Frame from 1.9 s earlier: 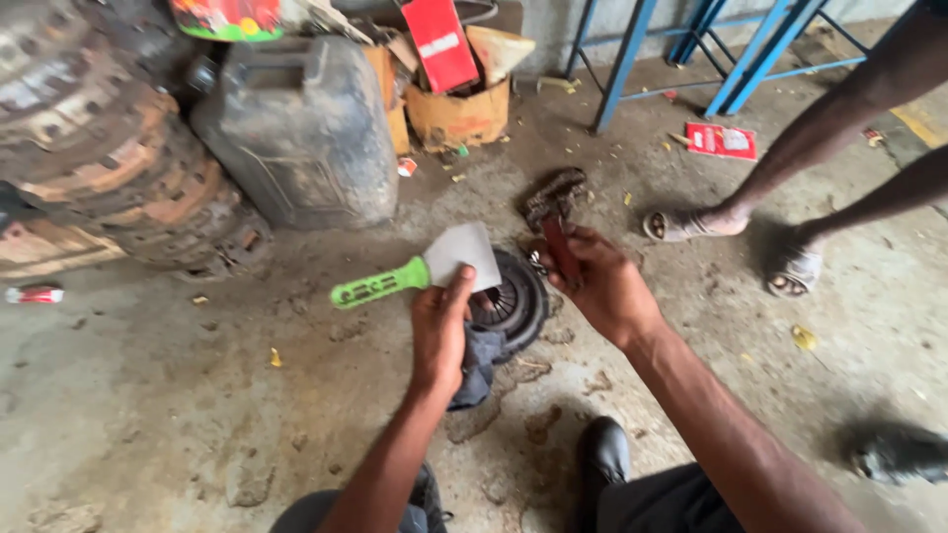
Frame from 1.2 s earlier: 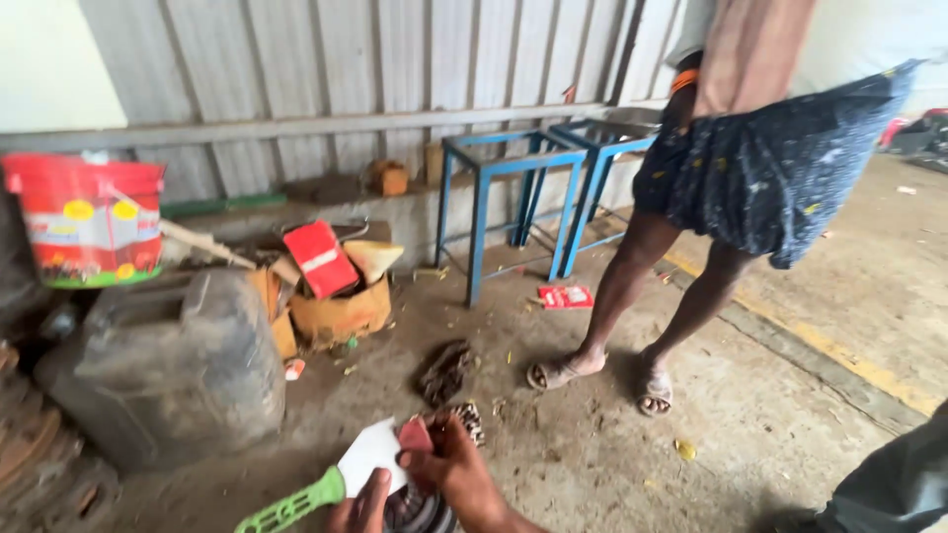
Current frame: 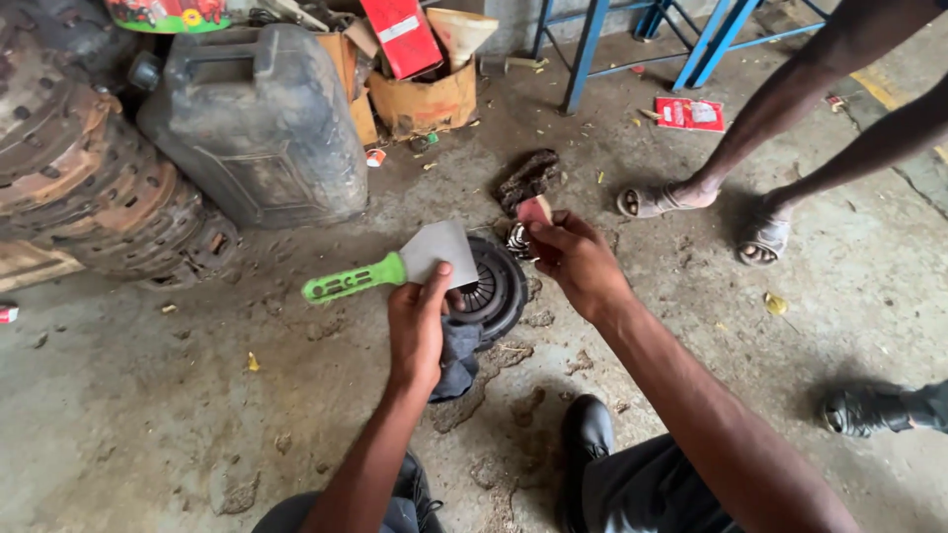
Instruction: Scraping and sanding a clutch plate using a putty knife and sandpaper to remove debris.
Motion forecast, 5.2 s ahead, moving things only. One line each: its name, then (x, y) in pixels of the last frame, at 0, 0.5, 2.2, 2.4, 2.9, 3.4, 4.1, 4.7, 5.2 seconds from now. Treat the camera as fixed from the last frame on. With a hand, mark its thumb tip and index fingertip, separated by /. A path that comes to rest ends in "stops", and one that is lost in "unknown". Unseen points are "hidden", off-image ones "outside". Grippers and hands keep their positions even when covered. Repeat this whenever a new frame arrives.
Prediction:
green-handled putty knife: (400, 265) (437, 274) (408, 286) (441, 301) (436, 279) (417, 268) (414, 251) (454, 270) (445, 277)
red sandpaper piece: (533, 215) (503, 251) (485, 241) (497, 231) (504, 236) (538, 210) (492, 279) (519, 239) (504, 242)
blue-grey cloth rag: (458, 357) (480, 348) (473, 335) (490, 356) (488, 339) (477, 334) (457, 342) (494, 346) (487, 336)
left hand: (445, 266)/(450, 294) (478, 279)/(482, 315) (452, 278)/(459, 267) (478, 289)/(479, 272) (481, 267)/(488, 256) (469, 251)/(476, 257) (427, 241)/(437, 252) (476, 266)/(480, 270) (487, 269)/(490, 270)
right hand: (539, 226)/(539, 221) (499, 253)/(502, 250) (492, 258)/(495, 267) (498, 243)/(508, 252) (507, 249)/(515, 258) (538, 217)/(534, 212) (486, 279)/(499, 269) (515, 246)/(521, 249) (510, 252)/(516, 256)

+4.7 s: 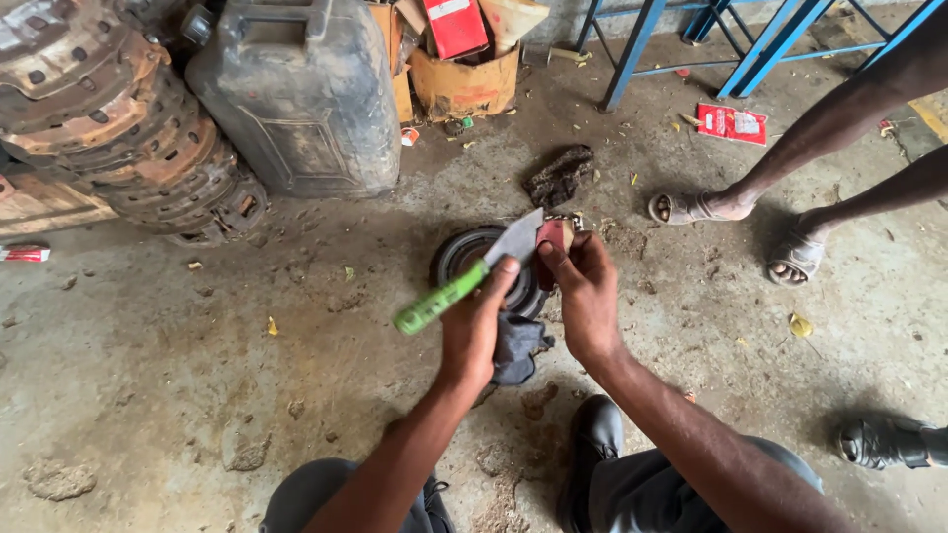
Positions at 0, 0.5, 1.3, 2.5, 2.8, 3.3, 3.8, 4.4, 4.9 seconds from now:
green-handled putty knife: (483, 266) (472, 271) (468, 275) (461, 261) (477, 269) (469, 272) (452, 259) (442, 258) (459, 267)
red sandpaper piece: (552, 240) (537, 241) (535, 236) (561, 212) (538, 225) (514, 245) (518, 255) (542, 217) (512, 228)
blue-grey cloth rag: (517, 348) (509, 336) (502, 344) (503, 320) (508, 331) (508, 326) (487, 337) (486, 324) (497, 321)
left hand: (507, 264)/(509, 269) (517, 268)/(518, 269) (507, 266)/(503, 252) (507, 257)/(505, 249) (520, 266)/(511, 282) (508, 264)/(505, 270) (499, 251)/(500, 241) (486, 242)/(483, 242) (499, 252)/(495, 248)
right hand: (548, 247)/(553, 250) (542, 252)/(547, 257) (535, 247)/(543, 257) (564, 220)/(559, 226) (545, 233)/(554, 235) (527, 259)/(534, 253) (533, 252)/(537, 235) (549, 229)/(543, 219) (527, 254)/(526, 249)

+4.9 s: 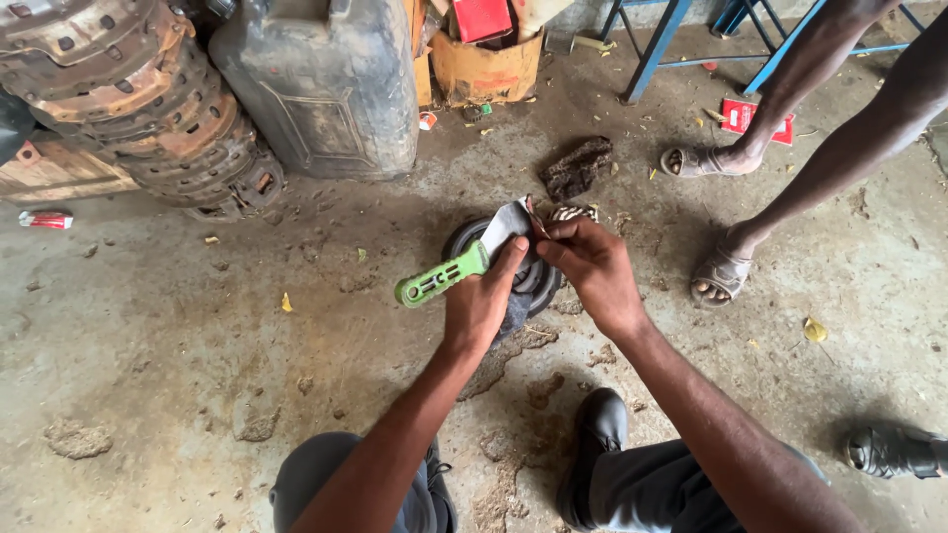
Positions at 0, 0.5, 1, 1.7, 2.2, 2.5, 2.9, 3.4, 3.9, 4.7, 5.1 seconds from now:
green-handled putty knife: (480, 256) (482, 255) (485, 258) (477, 272) (477, 269) (472, 257) (494, 260) (490, 251) (481, 248) (449, 238) (444, 227)
red sandpaper piece: (535, 221) (544, 217) (542, 229) (547, 246) (542, 244) (572, 221) (547, 227) (548, 222) (580, 235) (513, 277) (515, 271)
blue-grey cloth rag: (515, 312) (515, 313) (514, 317) (515, 320) (507, 346) (502, 359) (524, 331) (518, 319) (511, 323) (492, 307) (488, 286)
left hand: (522, 244)/(517, 240) (524, 246)/(518, 242) (526, 245)/(518, 241) (522, 260)/(526, 241) (516, 258)/(519, 238) (513, 252)/(501, 249) (534, 250)/(529, 250) (531, 247)/(528, 257) (524, 239)/(522, 243) (482, 223)/(479, 252) (473, 211)/(479, 236)
right hand: (548, 247)/(548, 242) (555, 239)/(556, 233) (556, 237)/(545, 239) (562, 255)/(551, 247) (555, 249)/(554, 246) (580, 228)/(569, 218) (555, 240)/(558, 241) (562, 243)/(566, 240) (585, 231)/(588, 229) (506, 278)/(523, 280) (509, 271)/(520, 270)

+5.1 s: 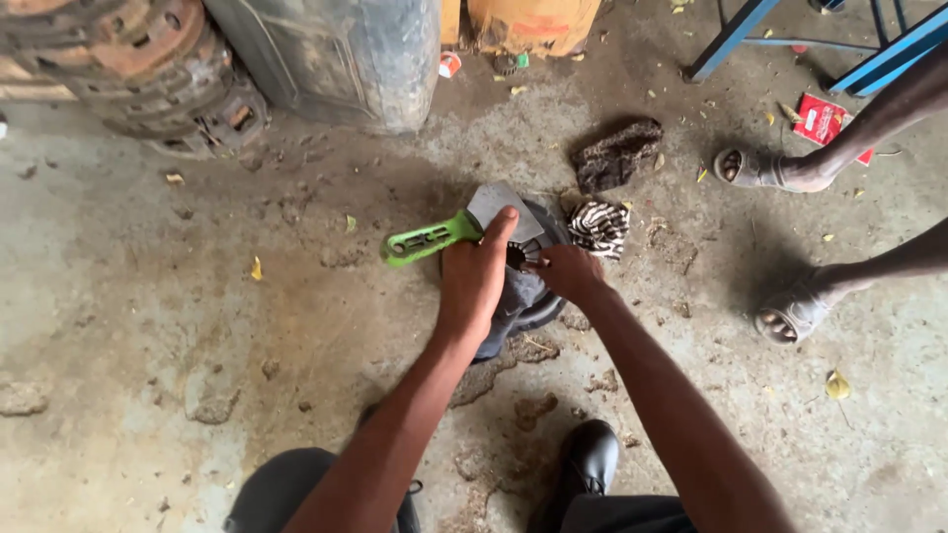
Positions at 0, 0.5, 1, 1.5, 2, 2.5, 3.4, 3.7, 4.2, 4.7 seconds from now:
green-handled putty knife: (468, 224) (508, 221) (540, 255) (537, 263) (541, 264) (543, 279) (449, 212) (431, 208) (400, 194) (332, 69)
red sandpaper piece: (535, 264) (646, 184) (632, 246) (627, 244) (631, 243) (622, 251) (609, 272) (585, 281) (476, 342) outside
blue-grey cloth rag: (511, 305) (533, 298) (544, 330) (537, 340) (539, 338) (539, 343) (481, 260) (490, 265) (450, 388) (380, 441)
left hand: (508, 212)/(508, 240) (554, 221)/(547, 217) (587, 264)/(579, 256) (584, 276)/(575, 266) (589, 280)/(563, 279) (580, 297)/(559, 304) (491, 220)/(480, 230) (484, 207)/(484, 206) (468, 187)/(468, 190) (441, 97)/(436, 97)
right hand: (529, 263)/(541, 263) (651, 214)/(648, 200) (646, 279)/(645, 268) (636, 274)/(639, 262) (633, 274)/(636, 264) (627, 276)/(629, 268) (615, 283)/(615, 279) (589, 298)/(583, 285) (489, 376)/(469, 350) outside

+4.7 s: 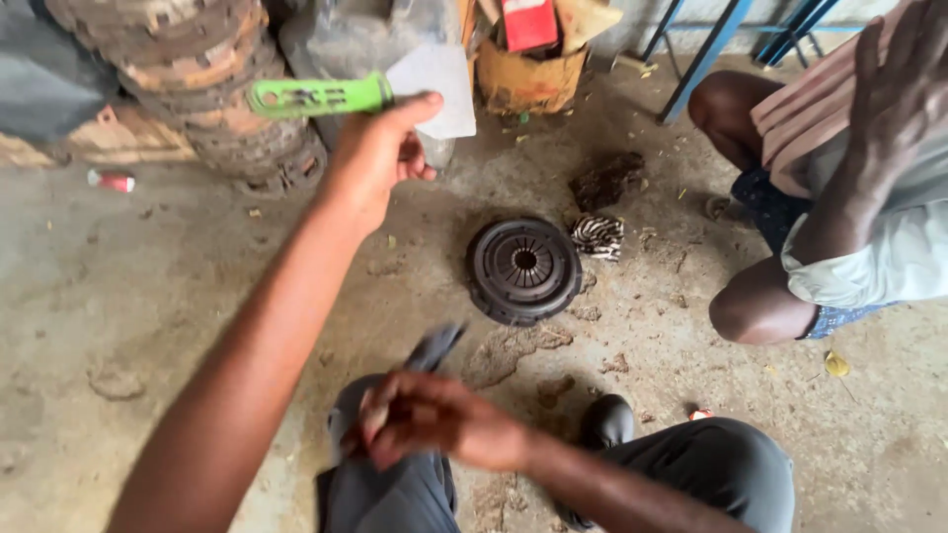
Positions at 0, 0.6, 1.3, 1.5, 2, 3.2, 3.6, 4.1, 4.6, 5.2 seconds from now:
green-handled putty knife: (382, 92) (484, 200) (485, 228) (477, 222) (473, 221) (466, 226) (460, 229) (472, 229) (464, 227) (463, 228)
red sandpaper piece: (372, 426) (603, 180) (535, 214) (542, 225) (582, 233) (518, 259) (518, 273) (533, 249) (513, 275) (512, 278)
blue-grey cloth rag: (407, 388) (428, 449) stops
left hand: (446, 102)/(443, 110) (517, 184)/(521, 185) (519, 209)/(526, 195) (509, 204)/(521, 198) (508, 206)/(521, 190) (438, 186)/(475, 215) (433, 188)/(468, 220) (444, 187)/(475, 220) (438, 183)/(470, 215) (437, 188)/(466, 219)
right hand: (395, 430)/(379, 408) (610, 194)/(614, 187) (542, 257)/(542, 210) (559, 275)/(551, 234) (586, 253)/(589, 237) (518, 296)/(507, 259) (527, 290)/(511, 275) (533, 274)/(521, 257) (521, 290)/(507, 277) (523, 284)/(507, 277)

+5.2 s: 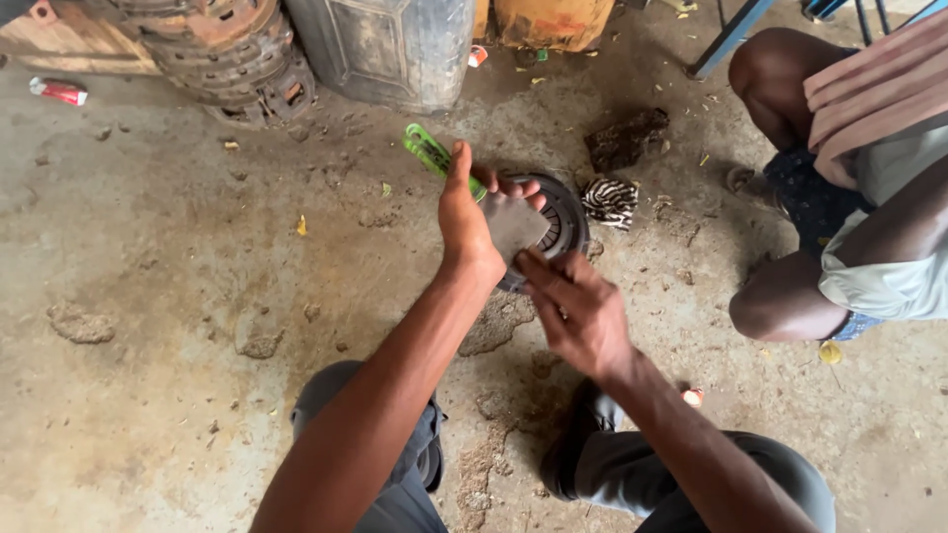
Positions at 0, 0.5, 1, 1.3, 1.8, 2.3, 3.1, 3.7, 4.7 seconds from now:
green-handled putty knife: (480, 195) (483, 190) (480, 187) (480, 186) (489, 189) (491, 190) (495, 190) stops
red sandpaper piece: (530, 259) (548, 242) (537, 251) (531, 258) (539, 253) (542, 247) (555, 235) (549, 247) (566, 234)
left hand: (453, 144)/(485, 185) (460, 135)/(490, 182) (458, 135)/(493, 181) (463, 140)/(501, 186) (478, 139)/(508, 191) stops
right hand: (543, 267)/(526, 257) (542, 262)/(534, 252) (533, 269)/(528, 254) (525, 278)/(519, 265) (538, 271)/(534, 253) (544, 258)/(539, 243) (554, 253)/(542, 241) (550, 264)/(541, 253) (565, 254)/(554, 241)

